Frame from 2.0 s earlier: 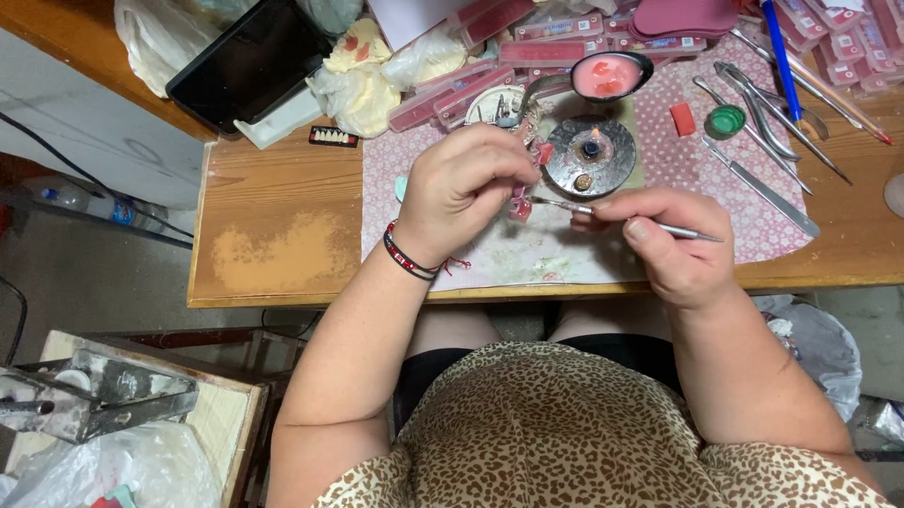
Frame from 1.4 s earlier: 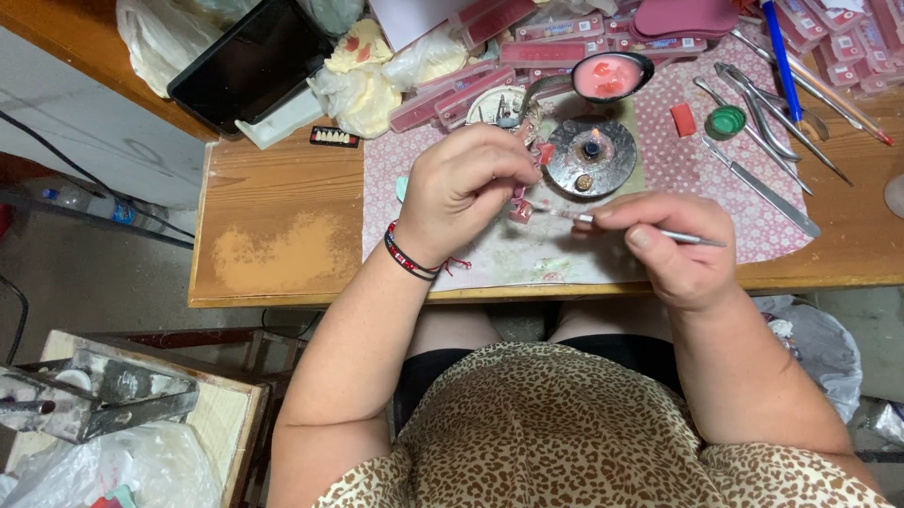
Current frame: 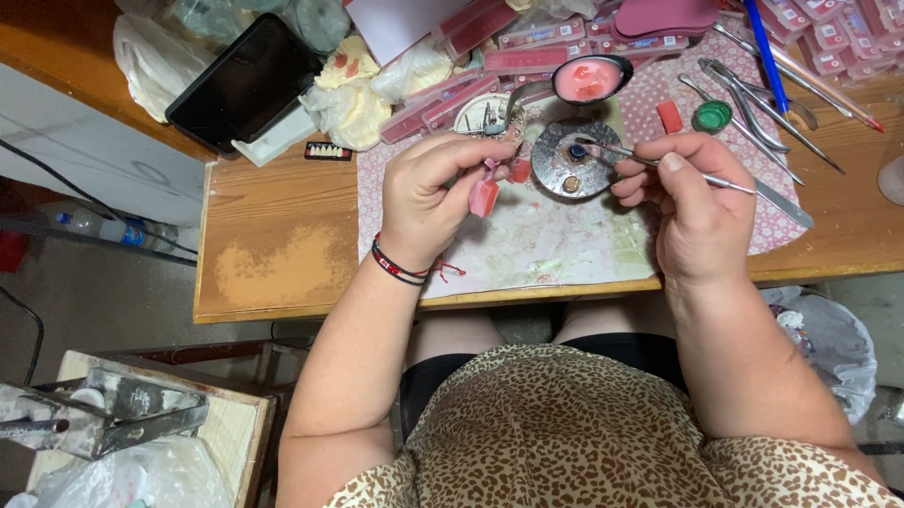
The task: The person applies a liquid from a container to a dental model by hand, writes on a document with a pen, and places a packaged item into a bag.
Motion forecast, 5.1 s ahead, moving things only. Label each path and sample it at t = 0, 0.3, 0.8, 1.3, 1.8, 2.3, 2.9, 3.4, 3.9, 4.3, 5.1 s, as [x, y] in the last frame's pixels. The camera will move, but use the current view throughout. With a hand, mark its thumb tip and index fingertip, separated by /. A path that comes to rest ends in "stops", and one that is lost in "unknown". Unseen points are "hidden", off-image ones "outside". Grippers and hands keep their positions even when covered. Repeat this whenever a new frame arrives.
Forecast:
metal wax spatula: [667, 167] [666, 168] [650, 206] [628, 209] [630, 210] [629, 208] [629, 206] [634, 207] [636, 214] [633, 216] [691, 115]
pink denture base with red wax blocks: [496, 182] [496, 183] [505, 192] [507, 199] [507, 202] [508, 202] [507, 203] [506, 202] [506, 202] [505, 202] [497, 180]
left hand: [497, 165]/[509, 152] [497, 164]/[509, 152] [506, 173]/[521, 164] [508, 176]/[525, 173] [506, 180]/[527, 177] [504, 181]/[526, 179] [512, 189]/[527, 182] [513, 188]/[525, 181] [510, 185]/[526, 179] [510, 186]/[524, 180] [504, 172]/[505, 146]
right hand: [663, 156]/[645, 152] [663, 158]/[645, 152] [642, 203]/[619, 190] [630, 213]/[605, 198] [631, 212]/[608, 198] [632, 211]/[607, 196] [632, 208]/[608, 193] [635, 211]/[613, 195] [633, 214]/[611, 200] [631, 219]/[608, 205] [681, 117]/[664, 99]

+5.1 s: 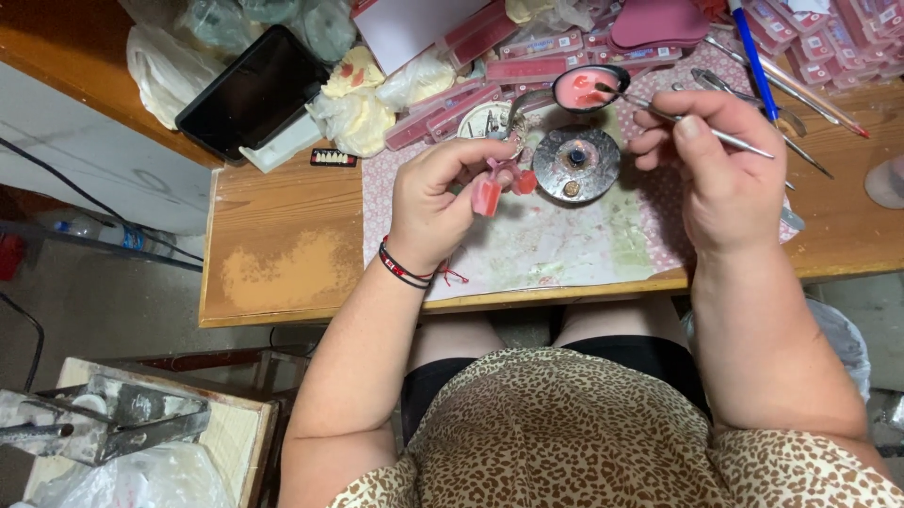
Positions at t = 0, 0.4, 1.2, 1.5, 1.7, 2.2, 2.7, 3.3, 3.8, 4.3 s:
metal wax spatula: [685, 121] [692, 131] [662, 164] [663, 165] [664, 165] [665, 165] [664, 165] [656, 196] [632, 201] [633, 204]
pink denture base with red wax blocks: [500, 183] [501, 180] [503, 179] [503, 178] [502, 175] [499, 174] [506, 186] [516, 203] [515, 211] [517, 212]
left hand: [508, 176]/[508, 151] [511, 175]/[484, 159] [502, 182]/[508, 165] [502, 180]/[506, 164] [504, 175]/[508, 158] [502, 166]/[512, 146] [511, 180]/[512, 124] [524, 194]/[527, 182] [530, 199]/[528, 191] [530, 197]/[531, 196]
right hand: [676, 123]/[659, 106] [685, 132]/[670, 114] [657, 155]/[639, 150] [657, 154]/[639, 150] [658, 155]/[640, 151] [658, 154]/[639, 150] [659, 156]/[640, 152] [654, 192]/[628, 178] [633, 200]/[610, 192] [632, 203]/[611, 196]

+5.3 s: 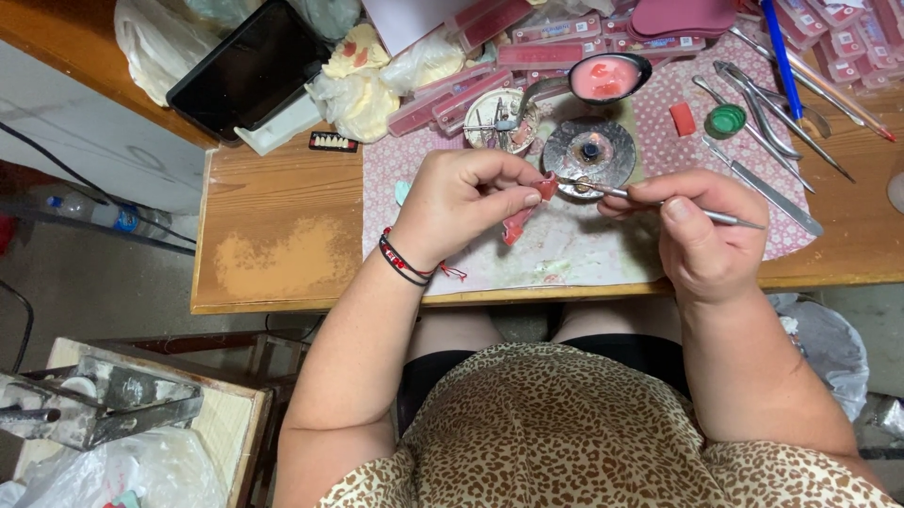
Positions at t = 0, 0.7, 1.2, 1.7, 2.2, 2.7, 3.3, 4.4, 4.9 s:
metal wax spatula: [658, 202] [627, 217] [627, 221] [648, 212] [663, 163] [660, 185] [610, 187] [676, 169] [674, 170]
pink denture base with red wax blocks: [527, 207] [531, 207] [530, 206] [528, 208] [523, 204] [520, 182] [551, 176] [537, 165] [538, 168]
left hand: [539, 197]/[542, 186] [539, 202]/[538, 193] [536, 202]/[537, 194] [534, 198]/[538, 195] [530, 192]/[533, 185] [522, 177]/[522, 166] [520, 194]/[536, 163] [530, 180]/[536, 174] [529, 182]/[534, 176]
right hand: [665, 200]/[641, 191] [619, 226]/[600, 212] [621, 224]/[600, 215] [642, 215]/[619, 198] [675, 171]/[653, 152] [639, 191]/[618, 176] [552, 212]/[597, 185] [681, 156]/[658, 151] [680, 158]/[661, 153]

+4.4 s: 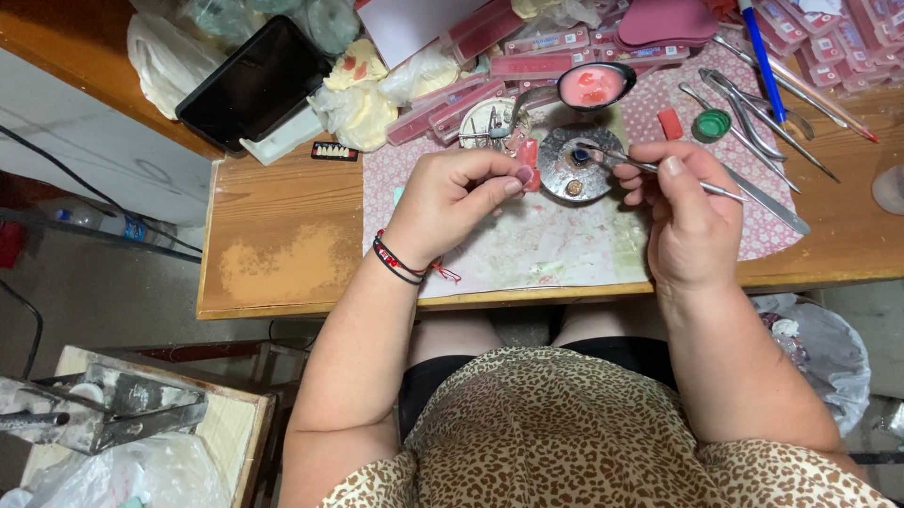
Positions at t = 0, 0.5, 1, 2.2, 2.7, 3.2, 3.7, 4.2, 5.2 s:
metal wax spatula: [660, 171] [658, 172] [661, 172] [639, 221] [641, 218] [643, 220] [646, 220] [645, 224] [695, 114]
pink denture base with red wax blocks: [527, 169] [528, 172] [532, 174] [540, 191] [543, 195] [543, 196] [544, 198] [542, 194] [530, 184]
left hand: [520, 184]/[526, 178] [519, 186]/[525, 179] [521, 191]/[531, 184] [526, 205]/[537, 198] [528, 210]/[537, 200] [527, 210]/[537, 202] [528, 211]/[540, 202] [528, 208]/[538, 200] [511, 199]/[524, 192]
right hand: [664, 159]/[642, 155] [663, 161]/[645, 156] [665, 161]/[647, 155] [645, 223]/[620, 212] [643, 219]/[620, 208] [643, 220]/[621, 212] [645, 218]/[623, 210] [646, 224]/[621, 219] [679, 109]/[670, 95]

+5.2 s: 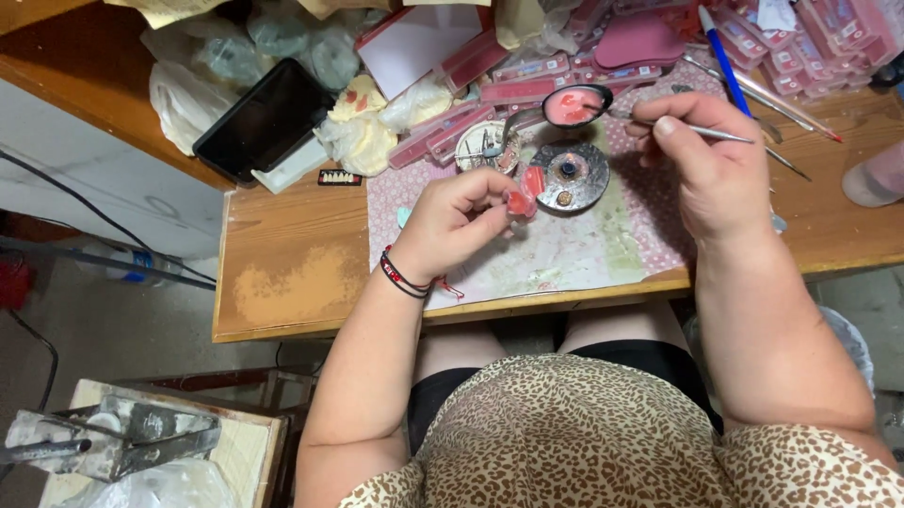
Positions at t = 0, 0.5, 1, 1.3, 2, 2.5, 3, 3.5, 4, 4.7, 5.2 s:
metal wax spatula: [670, 124] [664, 155] [663, 193] stops
pink denture base with red wax blocks: [524, 195] [424, 187] [382, 232] [434, 234] [431, 233] [423, 232] [426, 238] [422, 238] [424, 239] [424, 227] [448, 237]
mint green dental model: [405, 216] [405, 216] [405, 216] [405, 216] [405, 216] [412, 248] [417, 250] [413, 250] [415, 250] [417, 237] [438, 246]
translucent plastic bottle with nozzle: [877, 178] [877, 178] [877, 178] [877, 178] [877, 178] [877, 178] [877, 178] [877, 178] [877, 178] [877, 178] [896, 174]
left hand: [508, 210]/[519, 203] [427, 198]/[426, 191] [383, 249]/[377, 238] [426, 239]/[418, 230] [415, 238]/[421, 221] [405, 232]/[418, 217] [412, 241]/[411, 234] [412, 235]/[410, 227] [413, 253]/[413, 230] [437, 257]/[402, 213] [463, 264]/[408, 223]
right hand: [655, 121]/[646, 109] [666, 197]/[664, 160] [544, 250]/[548, 242] [459, 237]/[427, 205] [455, 237]/[432, 205] [449, 235]/[434, 220] [453, 238]/[438, 227] [441, 243]/[434, 229] [453, 243]/[435, 231] outside [831, 180]/outside

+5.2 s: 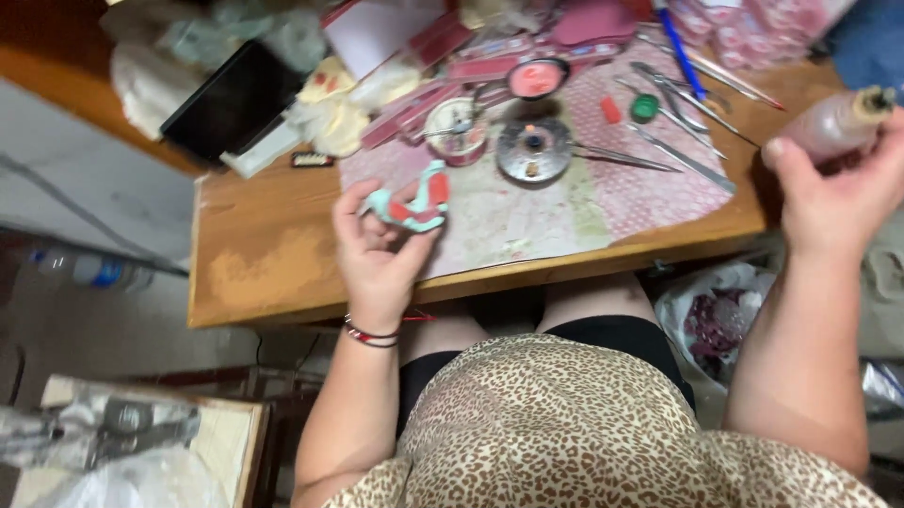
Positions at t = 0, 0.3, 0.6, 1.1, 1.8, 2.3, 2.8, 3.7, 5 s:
pink denture base with red wax blocks: [421, 202] [445, 208] [433, 212] [418, 215] [405, 222] [398, 221] [391, 218] [396, 217] [405, 215]
mint green dental model: [410, 205] [438, 206] [427, 206] [413, 212] [403, 217] stops
translucent plastic bottle with nozzle: [829, 130] [582, 217] [498, 222] [496, 211] [480, 230] [476, 236] [473, 240] [464, 242] [436, 261]
left hand: [436, 229]/[381, 189] [438, 235]/[398, 197] [423, 232]/[392, 202] [416, 239]/[363, 202] [426, 246]/[349, 188] [421, 246]/[355, 181] [415, 245]/[349, 188] [414, 237]/[339, 210] [416, 235]/[356, 218]
right hand: [774, 141]/[850, 109] [551, 243]/[605, 181] [476, 251]/[509, 195] [475, 230]/[508, 187] [462, 248]/[491, 204] [453, 256]/[484, 212] [455, 260]/[482, 214] [448, 265]/[469, 220] [420, 290]/[442, 236]

